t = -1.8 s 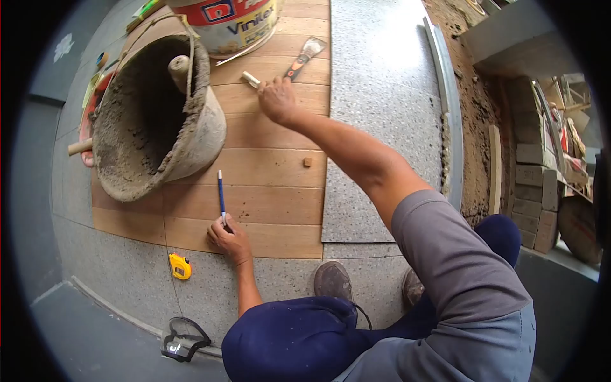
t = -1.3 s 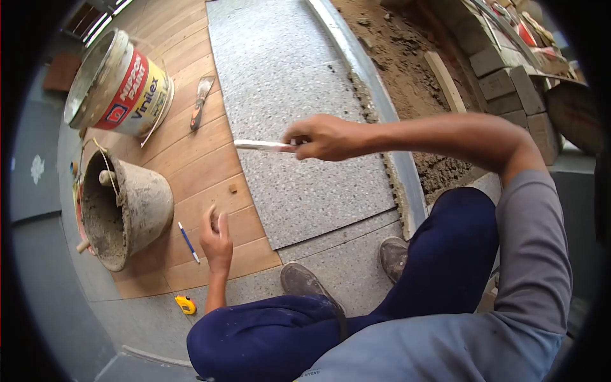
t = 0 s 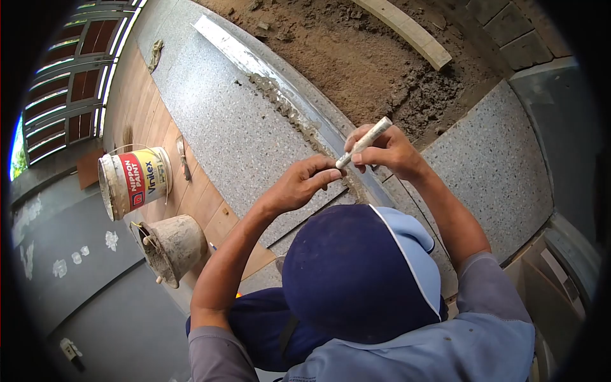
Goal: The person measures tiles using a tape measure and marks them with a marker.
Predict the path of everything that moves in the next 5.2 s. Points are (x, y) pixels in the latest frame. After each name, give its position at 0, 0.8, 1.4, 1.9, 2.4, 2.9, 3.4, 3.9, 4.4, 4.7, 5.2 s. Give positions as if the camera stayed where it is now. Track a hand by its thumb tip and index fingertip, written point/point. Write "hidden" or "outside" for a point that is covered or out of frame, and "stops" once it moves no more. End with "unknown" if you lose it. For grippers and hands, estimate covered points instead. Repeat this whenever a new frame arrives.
white marker with black cap: (365, 142) (410, 183) (404, 152) (339, 45) (269, 38) (261, 43) (259, 43) (261, 44) (276, 56) (300, 76) (347, 126)
left hand: (338, 174)/(341, 174) (383, 203)/(376, 198) (375, 177)/(363, 175) (319, 135)/(312, 130) (323, 138)/(316, 133) (322, 136)/(315, 131) (322, 134)/(316, 129) stops
right hand: (356, 159)/(350, 152) (406, 182)/(398, 183) (401, 146)/(395, 150) (320, 47)/(319, 48) (265, 42)/(263, 37) (256, 49)/(255, 45) (252, 50)/(254, 45) (255, 50)/(256, 47) (272, 60)/(275, 62) (297, 80)/(299, 82) (346, 129)/(342, 120)

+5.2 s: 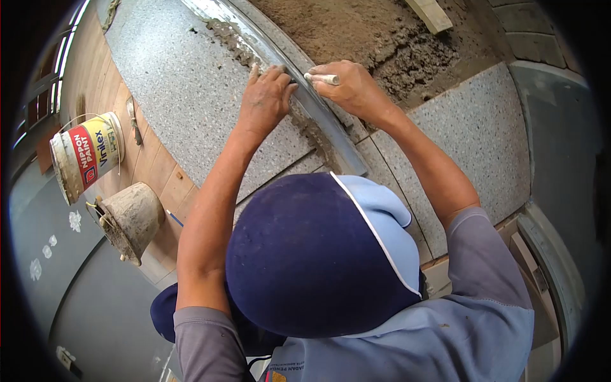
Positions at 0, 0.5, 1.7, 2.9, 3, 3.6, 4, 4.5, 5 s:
white marker with black cap: (322, 78) (356, 125) (359, 68) (360, 64) (359, 63) (330, 66) (325, 63) (178, 109) (155, 141)
long metal straightedge: (272, 55) (272, 55) (272, 55) (272, 55) (272, 55) (272, 55) (272, 55) (262, 32) (257, 16)
left hand: (293, 84)/(287, 80) (297, 85)/(289, 81) (309, 96)/(310, 86) (316, 101)/(317, 99) (315, 101)/(315, 96) (312, 92)/(306, 89) (293, 94)/(286, 96) (176, 143)/(169, 142) (160, 166)/(161, 169)
right hand: (321, 83)/(316, 71) (352, 131)/(348, 117) (353, 64)/(347, 69) (350, 61)/(347, 69) (347, 60)/(347, 71) (332, 53)/(331, 72) (311, 59)/(311, 78) (315, 115)/(337, 110) (314, 111)/(330, 106)

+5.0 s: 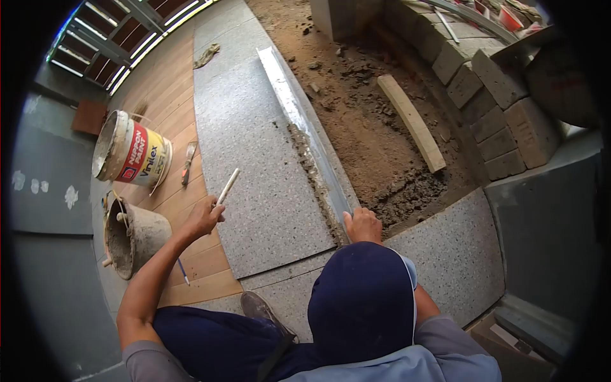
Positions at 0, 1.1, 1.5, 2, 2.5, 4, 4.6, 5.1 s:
white marker with black cap: (227, 188) (221, 218) (214, 218) (215, 205) (185, 182) (202, 245) (213, 244) (213, 244)
long metal straightedge: (308, 132) (313, 140) (313, 139) (335, 134) (441, 64) (436, 79) (440, 86) (440, 86)
left hand: (222, 207)/(219, 211) (221, 209)/(219, 213) (219, 210)/(218, 213) (215, 205)/(214, 210) (185, 199)/(185, 203) (197, 270)/(200, 274) (206, 251)/(202, 248) (225, 214)/(220, 219)
right hand: (346, 217)/(356, 216) (329, 183)/(340, 183) (332, 175)/(337, 178) (360, 173)/(366, 175) (463, 110)/(467, 120) (428, 92)/(434, 90) (348, 172)/(350, 176) (343, 170)/(345, 175)

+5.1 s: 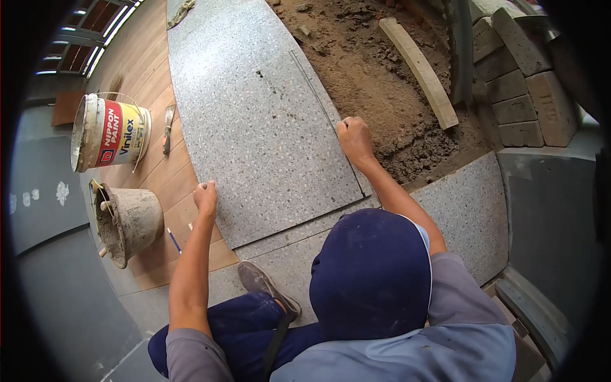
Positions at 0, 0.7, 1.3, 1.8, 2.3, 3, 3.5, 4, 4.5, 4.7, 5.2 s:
grey speckled square tile: (267, 143) (266, 145) (267, 148) (271, 152) (270, 149) (268, 151) (269, 148) (275, 147) (286, 153) (338, 125) (473, 88)
left hand: (212, 180)/(207, 186) (203, 182)/(203, 183) (203, 179)/(204, 179) (206, 174)/(207, 176) (204, 177)/(204, 178) (201, 177)/(200, 177) (206, 181)/(205, 181) (204, 175)/(203, 176) (205, 170)/(212, 173) (237, 148)/(249, 151) (361, 75)/(367, 95)
right hand: (342, 123)/(344, 128) (341, 121)/(344, 126) (344, 115)/(347, 124) (342, 119)/(351, 130) (344, 117)/(353, 128) (349, 119)/(355, 129) (343, 123)/(349, 130) (337, 118)/(344, 125) (350, 118)/(361, 133) (427, 84)/(427, 88) unknown

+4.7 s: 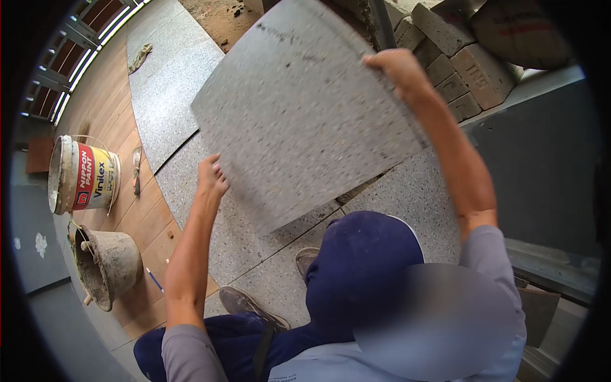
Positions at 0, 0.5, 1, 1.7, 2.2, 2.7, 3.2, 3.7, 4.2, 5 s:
grey speckled square tile: (305, 110) (397, 51) (386, 58) (391, 48) (384, 47) (377, 46) (368, 45) (366, 53) (362, 54) (349, 32)
left hand: (217, 153)/(227, 159) (316, 73)/(321, 93) (219, 82)/(226, 84) (143, 128)/(149, 129) unknown
right hand: (365, 58)/(366, 63) outside outside (426, 1)/(433, 1) unknown

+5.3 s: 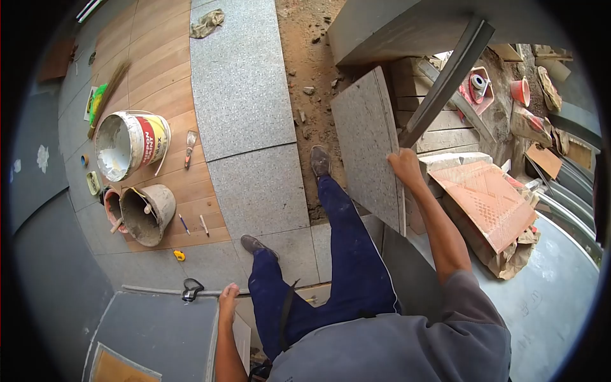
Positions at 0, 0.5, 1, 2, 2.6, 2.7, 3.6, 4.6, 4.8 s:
blue pencil with white end: (184, 224) (184, 224) (184, 224) (184, 224) (184, 224) hidden hidden (184, 169) (195, 150)
yellow tape measure: (179, 255) (179, 255) (179, 255) (179, 255) (179, 255) (179, 255) hidden (156, 228) (169, 180)
grey speckled square tile: (370, 143) (352, 83) (350, 81) (363, 76) (340, 77) stops
left hand: (235, 288)/(235, 284) (239, 286)/(240, 284) (243, 269)/(241, 269) (194, 232)/(197, 234) (192, 238)/(194, 241) (191, 242)/(190, 245) (196, 244)/(191, 244) (156, 218)/(159, 219) (171, 172)/(176, 169)
right hand: (390, 155)/(395, 159) (368, 81)/(377, 85) (363, 64)/(367, 70) (384, 68)/(402, 67) (241, 126)/(242, 114) (236, 140)/(238, 130) (184, 205)/(186, 205) (187, 170)/(187, 169) (199, 155)/(199, 154)

